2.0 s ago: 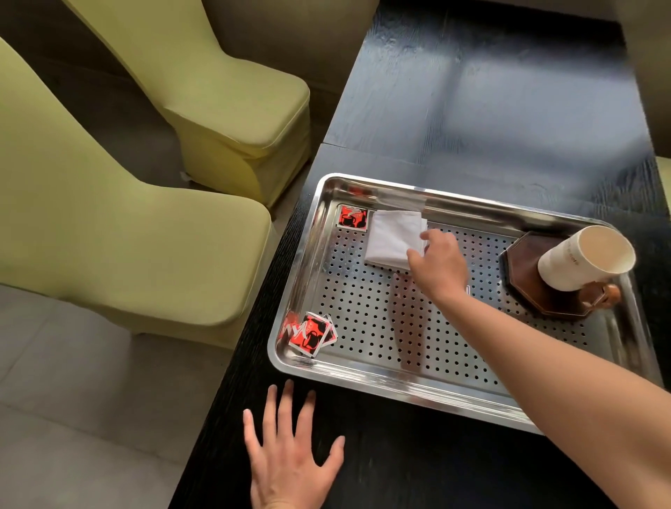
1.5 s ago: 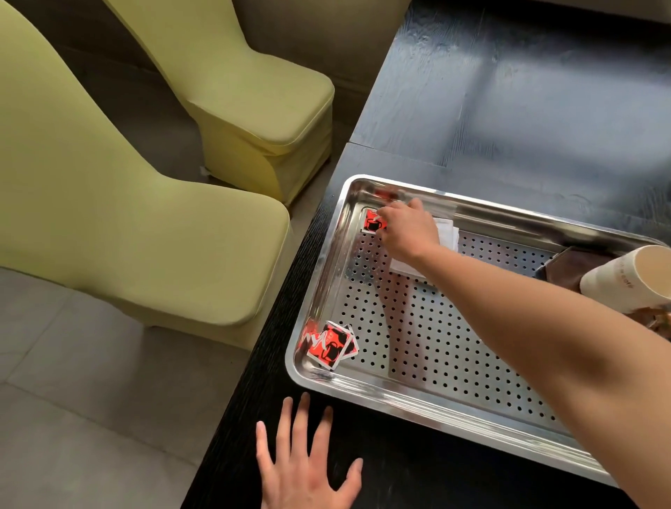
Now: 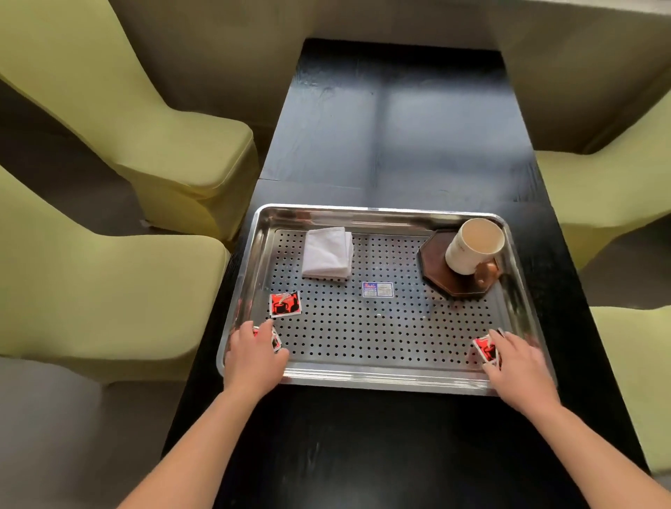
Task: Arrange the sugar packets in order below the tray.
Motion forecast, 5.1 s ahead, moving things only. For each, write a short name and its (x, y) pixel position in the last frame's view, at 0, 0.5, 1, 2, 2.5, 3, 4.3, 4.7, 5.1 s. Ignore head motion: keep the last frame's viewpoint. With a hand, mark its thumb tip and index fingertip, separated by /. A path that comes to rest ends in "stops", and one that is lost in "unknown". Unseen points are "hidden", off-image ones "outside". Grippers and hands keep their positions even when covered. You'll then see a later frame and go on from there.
folded white napkin: (327, 253) (327, 253) (327, 253) (327, 253) (327, 253) (327, 253) (327, 253) (323, 249) (296, 239)
single red sugar packet: (284, 303) (284, 303) (284, 303) (326, 330) (326, 333) (332, 341) stops
stack of red sugar packets: (268, 338) (278, 341) (328, 350) (340, 354) (342, 353) stops
stack of red sugar packets: (486, 348) (470, 347) (382, 348) (381, 352) (377, 354) stops
left hand: (281, 343)/(267, 317) (290, 353)/(282, 330) (330, 357)/(332, 331) (318, 335)/(328, 305) (318, 345)/(323, 315) (327, 348)/(330, 320) (308, 275)/(306, 253) (314, 276)/(314, 259) (297, 271)/(292, 254)
right hand: (486, 362)/(494, 331) (466, 360)/(472, 337) (377, 355)/(381, 332) (378, 352)/(388, 327) (372, 349)/(380, 325) (373, 352)/(379, 327) (358, 267)/(359, 252) (342, 263)/(337, 258) (315, 253)/(313, 254)

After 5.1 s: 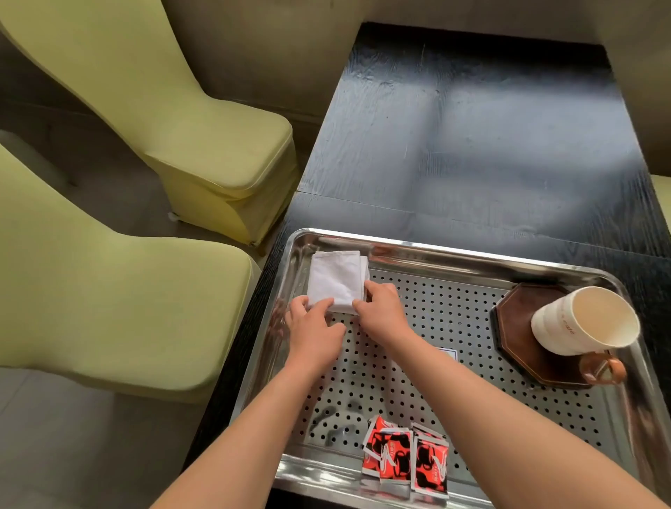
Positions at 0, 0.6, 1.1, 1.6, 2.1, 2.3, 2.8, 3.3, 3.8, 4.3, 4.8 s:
folded white napkin: (338, 279) (325, 279) stops
octagonal wooden saucer: (549, 336) (549, 336) (549, 336) (549, 336) (549, 336) (549, 336) (549, 336) (549, 336) (551, 337) (554, 336) (565, 338)
left hand: (336, 324)/(331, 297) (344, 331)/(337, 295) (354, 334)/(344, 292) (351, 331)/(341, 289) (358, 354)/(356, 306) (364, 387)/(362, 333) (440, 433)/(435, 370) (519, 398)/(489, 348) (524, 362)/(543, 346) (537, 372)/(556, 343) (541, 370)/(557, 337)
right hand: (360, 300)/(357, 299) (341, 280)/(343, 260) (350, 290)/(341, 267) (360, 286)/(347, 269) (420, 328)/(416, 310) (462, 372)/(459, 351) (589, 441)/(584, 413) (604, 402)/(611, 371) (595, 388)/(607, 362) (596, 389)/(611, 358) (596, 360)/(594, 374)

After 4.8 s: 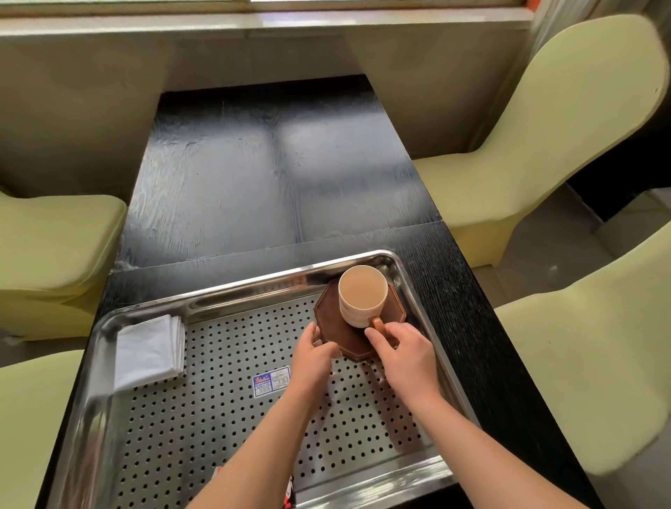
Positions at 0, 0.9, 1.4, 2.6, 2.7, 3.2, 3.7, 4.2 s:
stack of red sugar packets: (234, 501) (234, 501) (234, 501) (234, 501) (234, 501) (233, 502) (220, 506) (233, 499)
stack of red sugar packets: (289, 494) (289, 494) (289, 494) (289, 494) (289, 494) (278, 482) stops
left hand: (340, 355)/(338, 323) (335, 353)/(315, 322) (331, 358)/(309, 329) (213, 502)/(214, 460) (208, 506)/(205, 470) (224, 493)/(219, 473) (186, 499)/(192, 473) outside
right hand: (369, 329)/(376, 341) (395, 345)/(411, 325) (393, 358)/(399, 326) (309, 445)/(310, 419) (288, 462)/(293, 430) (271, 488)/(273, 447) (273, 483)/(274, 448) (269, 474)/(270, 447)

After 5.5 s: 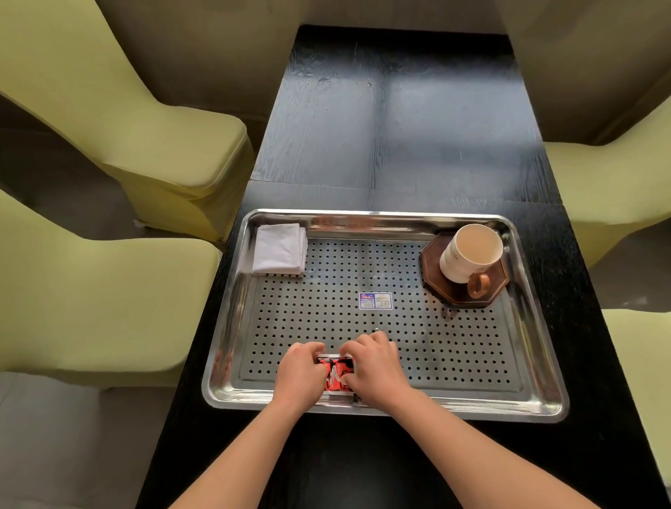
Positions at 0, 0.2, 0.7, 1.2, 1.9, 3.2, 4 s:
stack of red sugar packets: (329, 375) (340, 375) (345, 374) (347, 374) (347, 370) (346, 373) (342, 372)
stack of red sugar packets: (347, 375) (373, 377) stops
left hand: (315, 363)/(321, 340) (320, 364)/(321, 341) (334, 371)/(335, 343) (349, 383)/(345, 346) (355, 375)/(338, 339) (345, 383)/(350, 345) (342, 377)/(337, 343)
right hand: (341, 370)/(338, 348) (367, 363)/(370, 341) (373, 372)/(379, 351) (364, 373)/(365, 349) (364, 372)/(361, 347) (374, 379)/(372, 353) (366, 377)/(366, 355)

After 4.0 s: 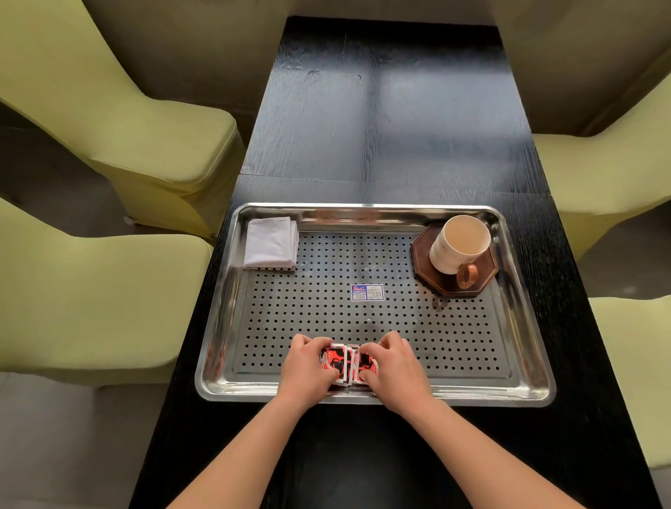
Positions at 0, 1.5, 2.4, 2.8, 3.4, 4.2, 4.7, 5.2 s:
left hand: (335, 368)/(330, 335) (331, 358)/(322, 336) (326, 355)/(319, 335) (325, 352)/(316, 343) (321, 348)/(320, 333) (313, 354)/(315, 331) (318, 354)/(320, 335) (322, 359)/(324, 335)
right hand: (358, 368)/(358, 346) (353, 364)/(346, 349) (369, 359)/(373, 345) (361, 360)/(366, 332) (357, 360)/(361, 332) (366, 357)/(371, 337) (369, 361)/(364, 336) (367, 361)/(363, 337)

